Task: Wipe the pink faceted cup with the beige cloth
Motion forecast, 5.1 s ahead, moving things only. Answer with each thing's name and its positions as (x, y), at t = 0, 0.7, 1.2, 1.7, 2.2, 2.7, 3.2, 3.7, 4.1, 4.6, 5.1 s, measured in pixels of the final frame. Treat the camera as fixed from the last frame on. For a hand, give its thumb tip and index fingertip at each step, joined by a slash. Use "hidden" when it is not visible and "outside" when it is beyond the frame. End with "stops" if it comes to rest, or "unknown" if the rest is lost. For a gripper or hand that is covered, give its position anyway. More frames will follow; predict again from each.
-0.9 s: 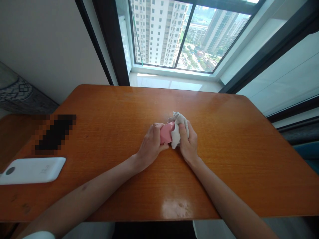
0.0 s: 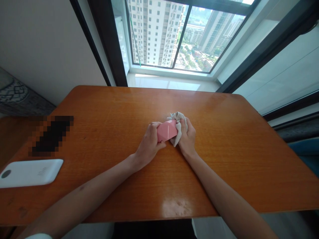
pink faceted cup: (166, 131) (168, 130) (165, 133) (170, 131) (171, 132) (162, 136) (166, 133) (164, 134) (170, 132) (165, 135) (164, 135)
beige cloth: (179, 126) (184, 124) (177, 126) (180, 129) (183, 128) (170, 130) (176, 132) (172, 131) (180, 130) (174, 134) (174, 134)
left hand: (161, 141)/(163, 127) (166, 139)/(165, 127) (168, 142)/(166, 123) (172, 142)/(168, 123) (166, 137)/(170, 122) (168, 142)/(166, 129) (168, 141)/(166, 124) (171, 143)/(168, 128) (167, 143)/(168, 126) (170, 144)/(167, 125) (165, 139)/(165, 126)
right hand: (181, 119)/(175, 119) (185, 123)/(181, 116) (178, 127)/(173, 119) (182, 118)/(176, 122) (188, 119)/(181, 124) (169, 136)/(163, 125) (179, 121)/(172, 124) (173, 132)/(168, 124) (185, 119)/(178, 121) (177, 132)/(170, 125) (179, 123)/(170, 123)

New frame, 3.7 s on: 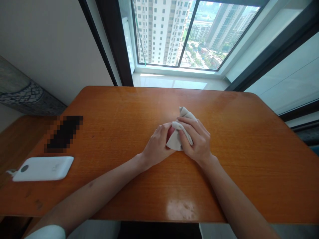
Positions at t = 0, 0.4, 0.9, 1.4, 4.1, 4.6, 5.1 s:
pink faceted cup: (170, 134) (177, 132) (171, 136) (170, 135) (163, 133) (168, 126) (169, 125)
beige cloth: (179, 131) (187, 130) (181, 135) (182, 135) hidden (193, 123) (195, 125)
left hand: (177, 143)/(175, 128) (174, 143)/(174, 126) (177, 144)/(173, 125) (171, 139)/(171, 126) (163, 126)/(164, 124) (156, 122)/(159, 124) (165, 118)/(159, 113)
right hand: (181, 132)/(175, 124) (193, 119)/(185, 121) (185, 132)/(177, 125) (187, 123)/(177, 123) unknown

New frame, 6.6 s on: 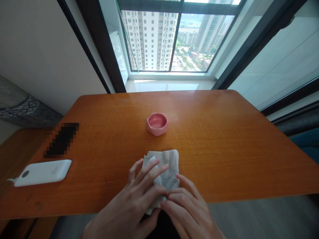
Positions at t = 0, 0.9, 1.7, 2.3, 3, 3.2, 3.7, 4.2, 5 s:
beige cloth: (162, 173) (154, 156) (138, 157) (143, 157) (160, 161) stops
left hand: (152, 203)/(169, 196) (122, 167)/(128, 171) (138, 172)/(136, 170) (127, 172)/(127, 161) (134, 116)/(133, 110) (139, 110)/(134, 104) stops
right hand: (171, 207)/(162, 205) (193, 173)/(186, 172) (152, 171)/(142, 167) (138, 178)/(131, 160) (177, 116)/(177, 109) (176, 112)/(179, 105) (176, 112)/(178, 106) (176, 113)/(178, 107) (148, 131)/(143, 122)

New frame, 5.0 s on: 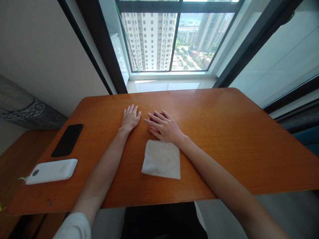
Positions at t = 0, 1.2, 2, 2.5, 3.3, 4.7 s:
pink faceted cup: hidden (217, 108) (204, 104) stops
beige cloth: (161, 159) (161, 159) (161, 159) (161, 159) (224, 130) (221, 129)
right hand: (151, 131)/(145, 121) (209, 107)/(211, 99) (195, 102)/(197, 96) (172, 131)/(170, 115) (197, 124)/(200, 111) (172, 111)/(175, 105)

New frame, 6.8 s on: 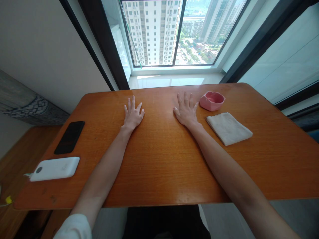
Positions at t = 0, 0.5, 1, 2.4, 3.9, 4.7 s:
pink faceted cup: (212, 101) (212, 101) (212, 101) (157, 124) stops
beige cloth: (229, 128) (229, 128) (229, 128) (229, 128) (229, 128) (161, 171)
right hand: (175, 108)/(179, 94) (173, 109)/(175, 101) (212, 98)/(227, 85) (162, 116)/(153, 111) (217, 107)/(218, 111) (150, 169)/(158, 158)

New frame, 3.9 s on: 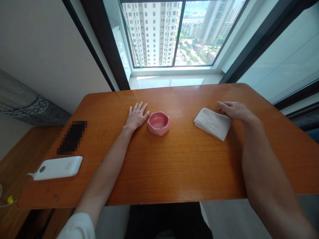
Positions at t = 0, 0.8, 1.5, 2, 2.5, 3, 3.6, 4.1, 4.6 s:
beige cloth: (213, 123) (163, 169) (163, 163) stops
left hand: (149, 111)/(146, 104) (149, 111)/(146, 104) (149, 111)/(146, 104) (149, 111)/(146, 104) (144, 125)/(142, 116) (144, 141)/(145, 128) (147, 143)/(146, 130) (148, 145)/(147, 131) (148, 146)/(147, 131)
right hand: (217, 107)/(218, 111) (152, 167)/(160, 157) (184, 108)/(186, 101) (184, 109)/(185, 103) (183, 126)/(183, 117) (182, 139)/(179, 128) (176, 144)/(171, 131) stops

